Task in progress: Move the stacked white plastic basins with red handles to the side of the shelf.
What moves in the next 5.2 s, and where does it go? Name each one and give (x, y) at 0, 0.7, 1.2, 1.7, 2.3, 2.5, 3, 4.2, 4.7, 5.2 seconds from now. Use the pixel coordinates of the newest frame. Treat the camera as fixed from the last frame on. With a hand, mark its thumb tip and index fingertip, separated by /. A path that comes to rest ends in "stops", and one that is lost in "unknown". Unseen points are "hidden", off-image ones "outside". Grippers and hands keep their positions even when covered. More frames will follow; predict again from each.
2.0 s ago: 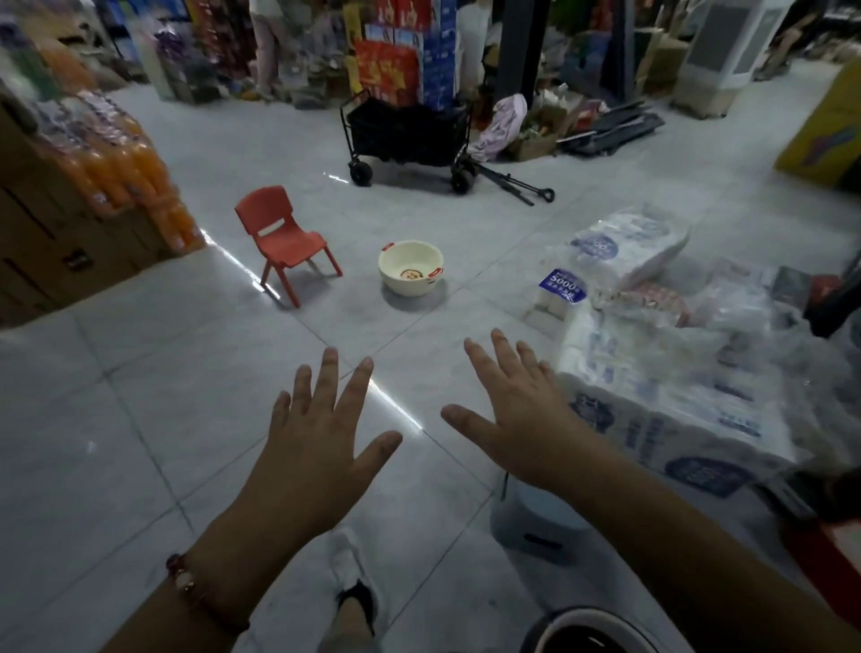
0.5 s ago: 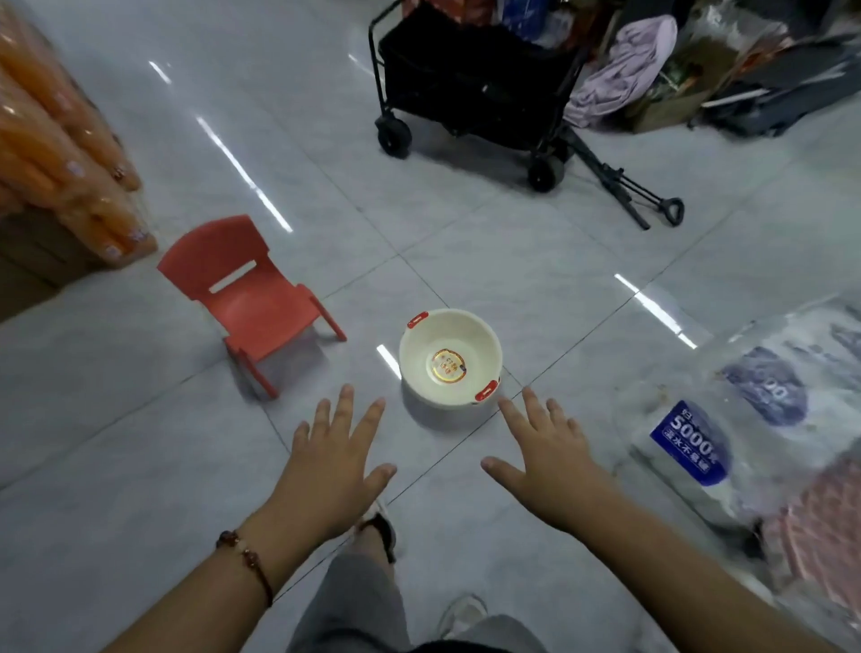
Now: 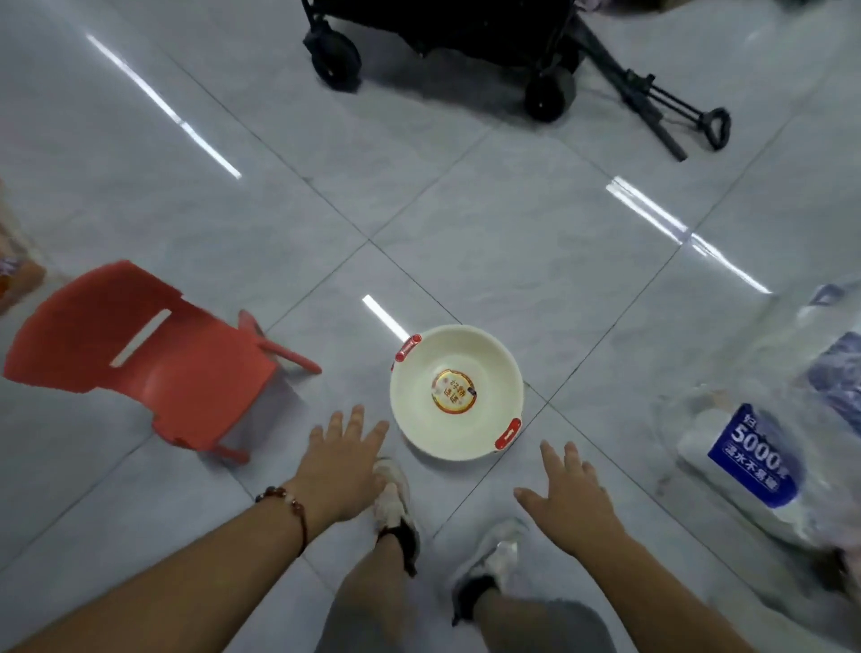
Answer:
stack of white basins with red handles: (456, 392) (454, 388) (513, 352) outside hidden hidden hidden hidden hidden hidden
left hand: (388, 466)/(383, 409) (412, 413)/(408, 409) (451, 356)/(448, 361) (724, 241)/(693, 276) unknown
right hand: (512, 481)/(545, 435) (493, 420)/(504, 432) (596, 356)/(586, 379) outside unknown

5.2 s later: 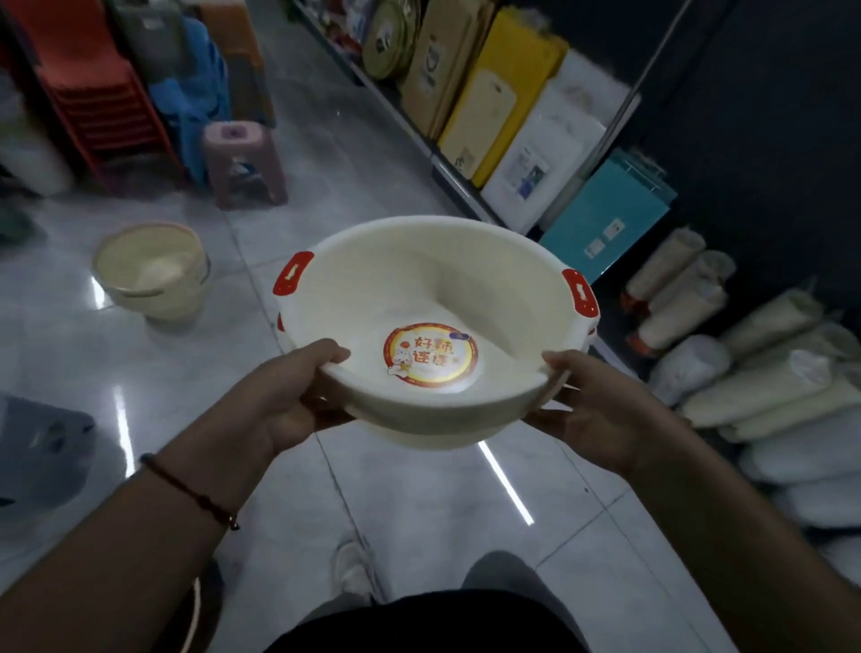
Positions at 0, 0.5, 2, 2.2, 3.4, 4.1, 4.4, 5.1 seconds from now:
stack of white basins with red handles: (435, 329) (452, 182) outside outside outside outside outside outside
left hand: (355, 362)/(347, 361) (390, 175)/(369, 198) outside/(339, 5) outside outside outside outside outside
right hand: (539, 359)/(552, 350) (526, 192)/(527, 209) outside/(421, 18) outside outside outside outside outside

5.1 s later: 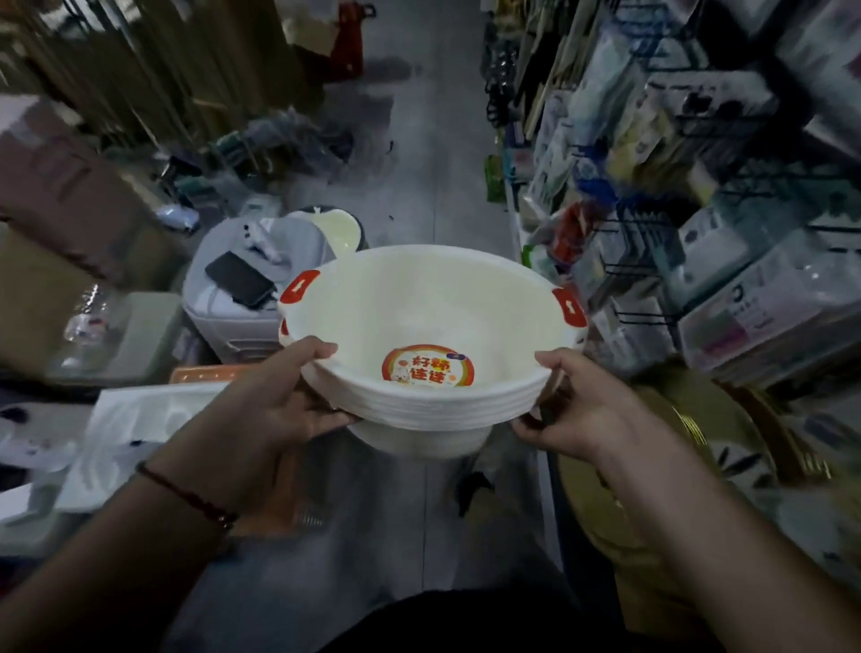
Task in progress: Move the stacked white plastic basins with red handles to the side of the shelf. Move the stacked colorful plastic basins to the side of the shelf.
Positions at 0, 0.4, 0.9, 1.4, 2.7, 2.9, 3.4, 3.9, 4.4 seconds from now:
stack of white basins with red handles: (430, 347) (462, 168) (432, 70) (371, 34) (299, 214) (310, 231) (297, 191) (297, 191) hidden
left hand: (346, 353)/(339, 357) (397, 189)/(400, 193) (377, 94)/(378, 103) (329, 37)/(316, 66) (317, 238)/(311, 249) (336, 249)/(332, 258) (277, 182)/(279, 205) (231, 16)/(198, 30) (355, 0)/outside
right hand: (522, 360)/(523, 365) (527, 180)/(525, 195) (487, 73)/(492, 86) (416, 41)/(421, 51) (332, 195)/(330, 201) (344, 209)/(341, 212) (271, 145)/(257, 149) (222, 14)/(170, 14) outside

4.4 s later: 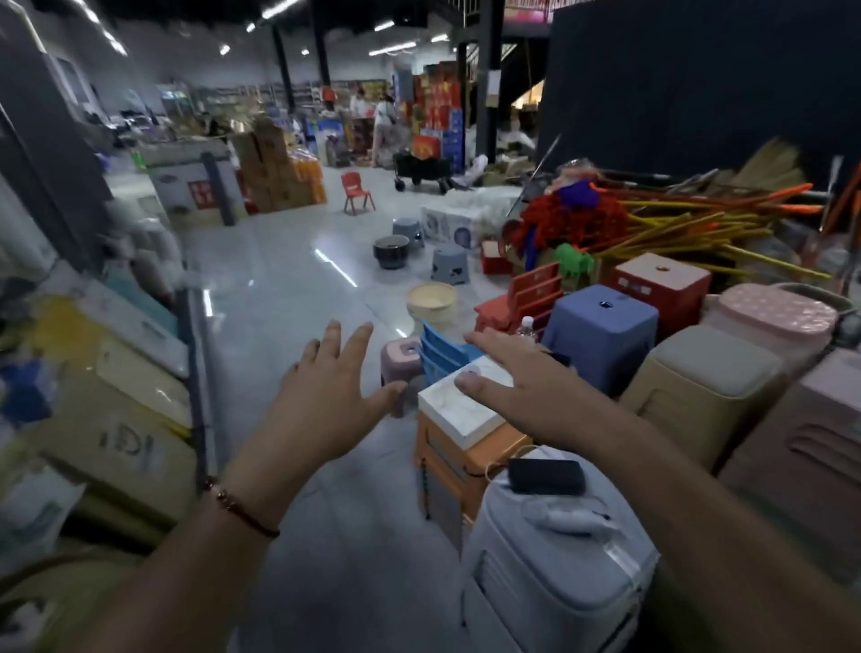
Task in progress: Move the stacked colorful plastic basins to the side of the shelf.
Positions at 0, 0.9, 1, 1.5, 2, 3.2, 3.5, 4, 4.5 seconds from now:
left hand: (403, 377)/(364, 313) (348, 280)/(327, 258) (337, 277)/(318, 259) (294, 249)/(283, 236) (302, 226)/(297, 212) (343, 199)/(347, 193) (363, 198)/(369, 194) (404, 214)/(411, 212) (423, 266)/(427, 268)
right hand: (460, 373)/(461, 326) (389, 270)/(392, 252) (375, 263)/(376, 248) (317, 245)/(323, 233) (322, 225)/(338, 212) (349, 202)/(363, 195) (371, 200)/(386, 197) (412, 220)/(426, 219) (430, 275)/(442, 283)

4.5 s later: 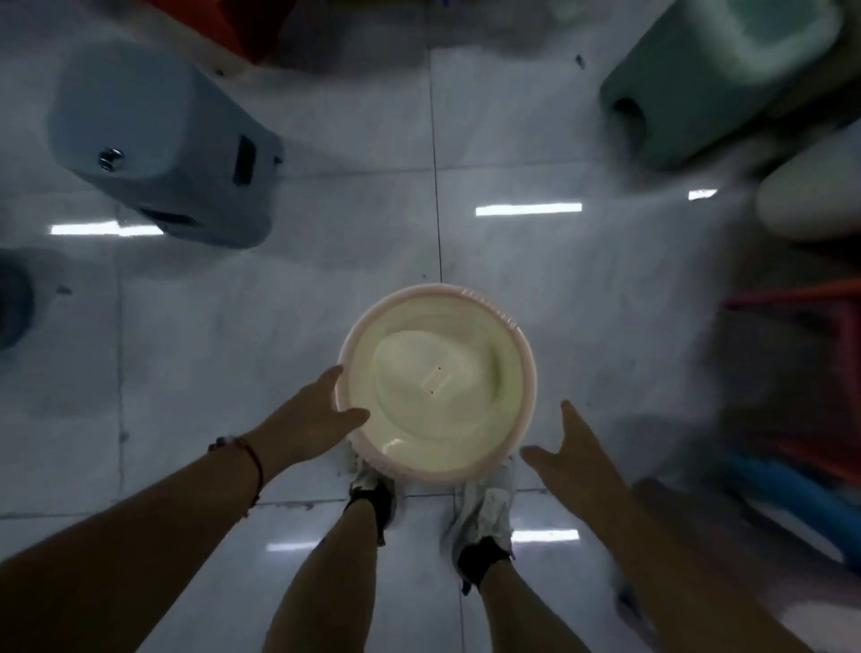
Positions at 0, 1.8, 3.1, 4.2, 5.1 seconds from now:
stack of basins with colorful rims: (436, 384) (544, 272) hidden hidden hidden
left hand: (372, 409)/(340, 363) (335, 98)/(357, 204) unknown
right hand: (517, 446)/(564, 402) outside/(777, 341) unknown

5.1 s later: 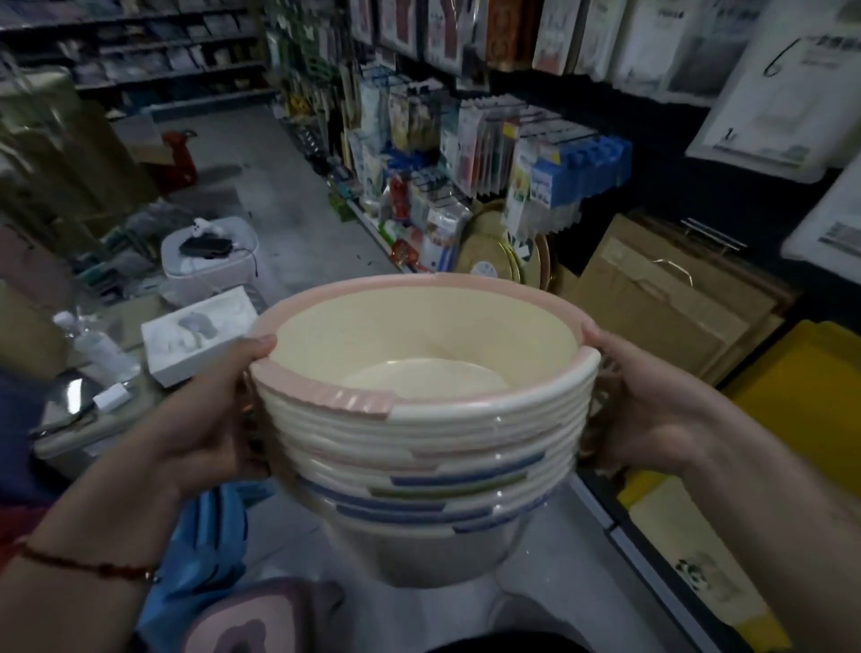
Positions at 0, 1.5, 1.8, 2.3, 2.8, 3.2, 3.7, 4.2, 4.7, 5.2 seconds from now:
stack of basins with colorful rims: (425, 417) (363, 212) (366, 190) (365, 148) (326, 135) (298, 128) (293, 106) (264, 99) (217, 119) (180, 156)
left hand: (283, 341)/(310, 371) (283, 191)/(294, 217) (302, 169)/(309, 192) (306, 136)/(319, 150) (272, 124)/(286, 144) (246, 116)/(255, 134) (251, 96)/(255, 110) (221, 95)/(227, 106) (179, 122)/(187, 130) (149, 154)/(161, 170)
right hand: (573, 334)/(560, 370) (415, 153)/(415, 189) (415, 147)/(409, 170) (403, 109)/(399, 125) (358, 99)/(356, 115) (327, 94)/(327, 112) (321, 84)/(322, 99) (273, 72)/(280, 89) (223, 98)/(230, 111) (180, 139)/(188, 152)

